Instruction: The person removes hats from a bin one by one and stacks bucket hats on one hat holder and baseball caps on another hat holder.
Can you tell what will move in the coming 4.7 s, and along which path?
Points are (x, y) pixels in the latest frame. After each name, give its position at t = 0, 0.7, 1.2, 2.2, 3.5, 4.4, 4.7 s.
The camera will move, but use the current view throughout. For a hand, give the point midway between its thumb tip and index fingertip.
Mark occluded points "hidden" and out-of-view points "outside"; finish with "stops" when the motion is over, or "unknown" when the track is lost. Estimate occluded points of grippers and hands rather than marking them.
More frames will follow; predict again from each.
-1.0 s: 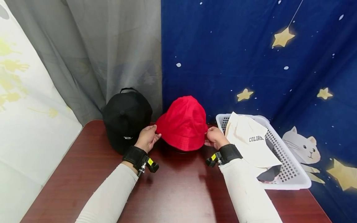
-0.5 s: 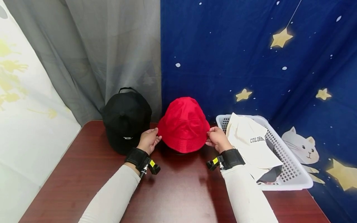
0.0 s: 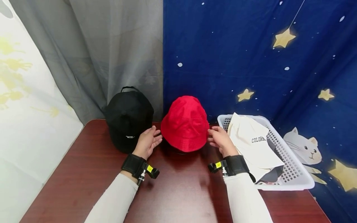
off-white Colorado baseball cap: (254, 139) (254, 139) (254, 139) (249, 140) (252, 140) (252, 129) (232, 127)
left hand: (158, 127) (170, 151) (169, 153) (215, 174) (252, 186) (245, 172) (218, 151)
right hand: (213, 130) (200, 153) unknown

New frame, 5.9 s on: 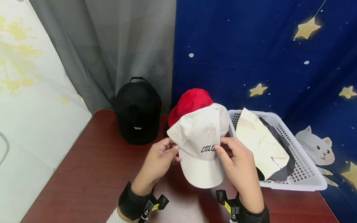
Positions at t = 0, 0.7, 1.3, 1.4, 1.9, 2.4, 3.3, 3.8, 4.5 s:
off-white Colorado baseball cap: (201, 141) (192, 144) (190, 149) (190, 150) (190, 155) (190, 162) (191, 153) (189, 151) (190, 160)
left hand: (183, 148) (168, 143) (167, 145) (167, 145) (164, 143) (167, 144) (158, 130) (154, 127) (164, 144)
right hand: (220, 144) (229, 137) (222, 141) (222, 142) (223, 143) stops

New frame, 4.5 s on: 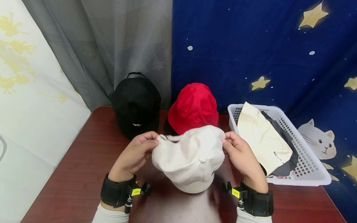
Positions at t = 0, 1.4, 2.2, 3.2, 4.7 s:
off-white Colorado baseball cap: (190, 158) (191, 144) (187, 152) (188, 154) (136, 87)
left hand: (162, 142) (157, 126) (157, 130) (157, 133) (112, 75)
right hand: (224, 141) (230, 135) (224, 136) (228, 137) (169, 75)

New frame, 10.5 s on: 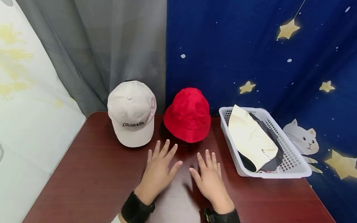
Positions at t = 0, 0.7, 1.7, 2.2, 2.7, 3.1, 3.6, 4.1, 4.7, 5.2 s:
cream bucket hat with black lining: (251, 138) (251, 138) (251, 138) (251, 138) (251, 140) (251, 139) (256, 131) (250, 130) (233, 144) (219, 140)
left hand: (183, 156) (182, 162) (217, 181) (244, 175) (249, 176) (249, 176) (249, 176) (224, 141) (207, 140) (196, 142)
right hand: (197, 161) (195, 163) (241, 130) (272, 126) unknown

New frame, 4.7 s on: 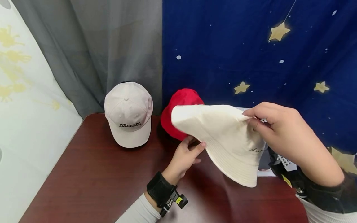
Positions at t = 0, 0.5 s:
cream bucket hat with black lining: (228, 136) (216, 135)
left hand: (204, 138) (193, 140)

